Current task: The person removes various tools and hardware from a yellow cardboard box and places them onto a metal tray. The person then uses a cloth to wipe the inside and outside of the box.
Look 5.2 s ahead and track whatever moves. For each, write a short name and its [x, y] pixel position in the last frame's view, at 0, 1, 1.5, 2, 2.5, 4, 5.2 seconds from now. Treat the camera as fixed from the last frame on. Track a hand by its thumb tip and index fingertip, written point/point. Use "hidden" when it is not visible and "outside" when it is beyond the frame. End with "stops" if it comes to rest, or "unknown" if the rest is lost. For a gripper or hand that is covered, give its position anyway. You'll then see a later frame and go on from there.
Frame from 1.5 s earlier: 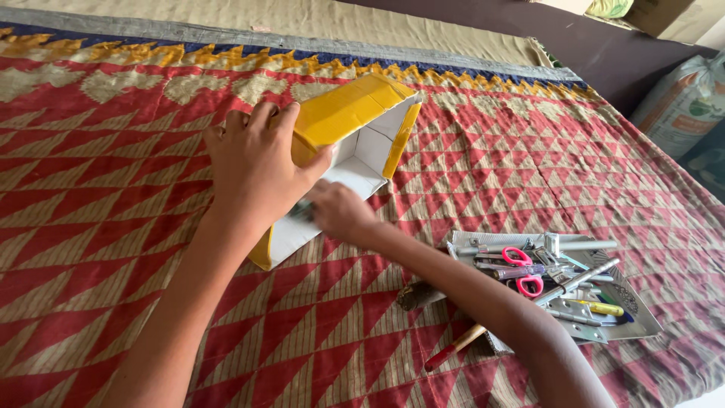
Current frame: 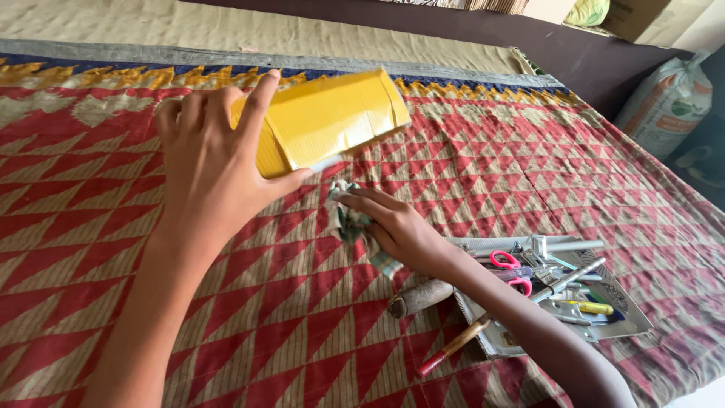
yellow cardboard box: [319, 122] [291, 174] [317, 149] [312, 152] [293, 165] [315, 133] [295, 185]
green checked cloth: [353, 223] [358, 139] [275, 172] [303, 183] [367, 123] [379, 155] [366, 157]
left hand: [301, 178]/[264, 80] [282, 147]/[275, 141] [231, 119]/[248, 123] [244, 124]/[257, 139] [253, 130]/[264, 144] [293, 195]/[276, 127] [250, 164]/[245, 164]
right hand: [371, 219]/[344, 199] [370, 133]/[365, 98] [283, 203]/[265, 167] [322, 200]/[295, 190] [377, 126]/[382, 94] [384, 157]/[395, 125] [375, 168]/[373, 125]

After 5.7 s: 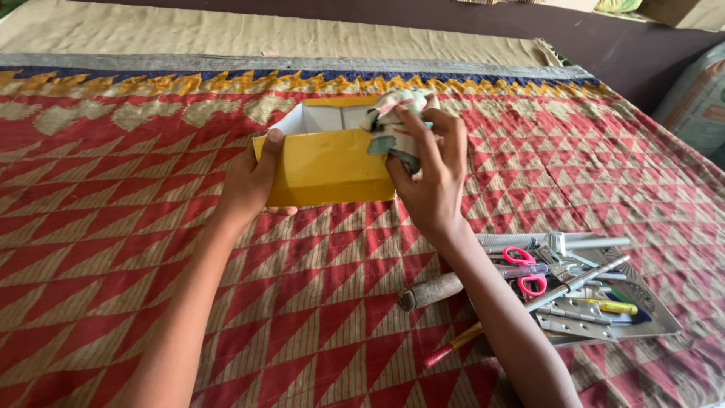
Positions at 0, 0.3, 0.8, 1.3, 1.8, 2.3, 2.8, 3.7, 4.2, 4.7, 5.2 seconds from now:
yellow cardboard box: [326, 154] [330, 143] [346, 118] [321, 93] [324, 130] [307, 126] [345, 163] [356, 179] [360, 177] [372, 169] [381, 167]
green checked cloth: [397, 127] [387, 139] [380, 137] [367, 156] [364, 177] [397, 148] [394, 157] [428, 150] [428, 144] [330, 175] [311, 187]
left hand: [272, 130]/[292, 158] [277, 125]/[254, 124] [337, 173]/[336, 171] [295, 139]/[298, 156] [291, 148]/[288, 113] [250, 120]/[261, 121] [256, 148]/[289, 152] [299, 153]/[287, 142] [302, 153]/[303, 137] [291, 138]/[302, 139] [291, 138]/[308, 140]
right hand: [398, 156]/[403, 107] [392, 161]/[404, 121] [375, 162]/[389, 129] [376, 179]/[368, 155] [382, 165]/[378, 158] [406, 148]/[410, 122] [399, 161]/[405, 130] [434, 155]/[452, 131] [437, 148]/[446, 140] [341, 191]/[335, 150] [336, 207]/[311, 176]

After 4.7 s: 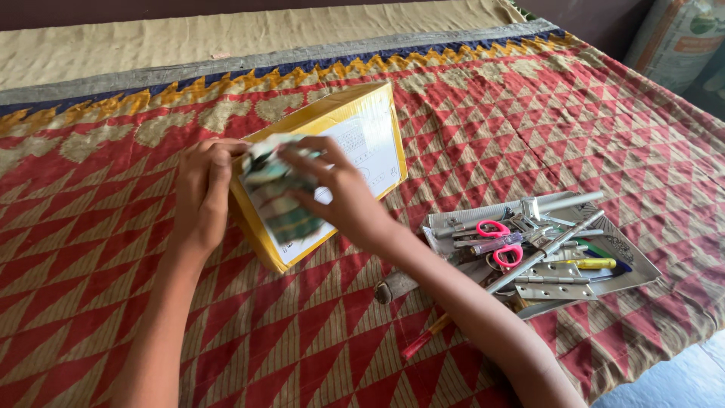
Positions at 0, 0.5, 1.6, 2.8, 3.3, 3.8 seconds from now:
yellow cardboard box: [323, 170] [332, 166] [311, 176] [309, 161] [300, 167] [302, 169]
green checked cloth: [279, 184] [262, 198] [380, 175] [287, 241] [367, 155] [364, 177]
left hand: [227, 153]/[245, 151] [227, 153]/[251, 150] [222, 156]/[243, 151] [239, 159]/[233, 147] stops
right hand: [294, 197]/[278, 157] [294, 214]/[259, 188] [390, 173]/[402, 152] [311, 235]/[278, 209] [379, 155]/[371, 131] [378, 175]/[387, 167]

